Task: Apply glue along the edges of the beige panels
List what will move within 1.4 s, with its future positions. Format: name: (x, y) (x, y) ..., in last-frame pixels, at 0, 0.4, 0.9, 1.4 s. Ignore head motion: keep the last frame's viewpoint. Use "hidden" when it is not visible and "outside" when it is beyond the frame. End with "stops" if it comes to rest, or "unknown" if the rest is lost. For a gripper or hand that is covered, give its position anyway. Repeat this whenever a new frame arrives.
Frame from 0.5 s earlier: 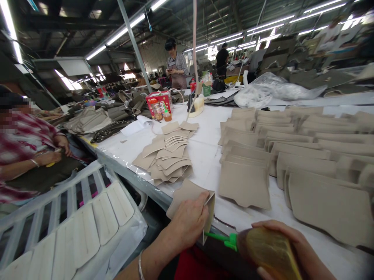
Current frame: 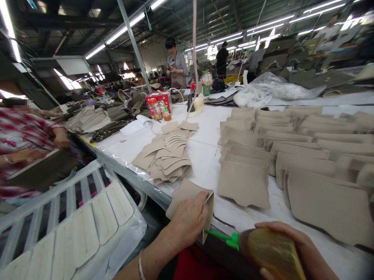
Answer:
amber glue bottle with green nozzle: hidden hidden (266, 227) (266, 214)

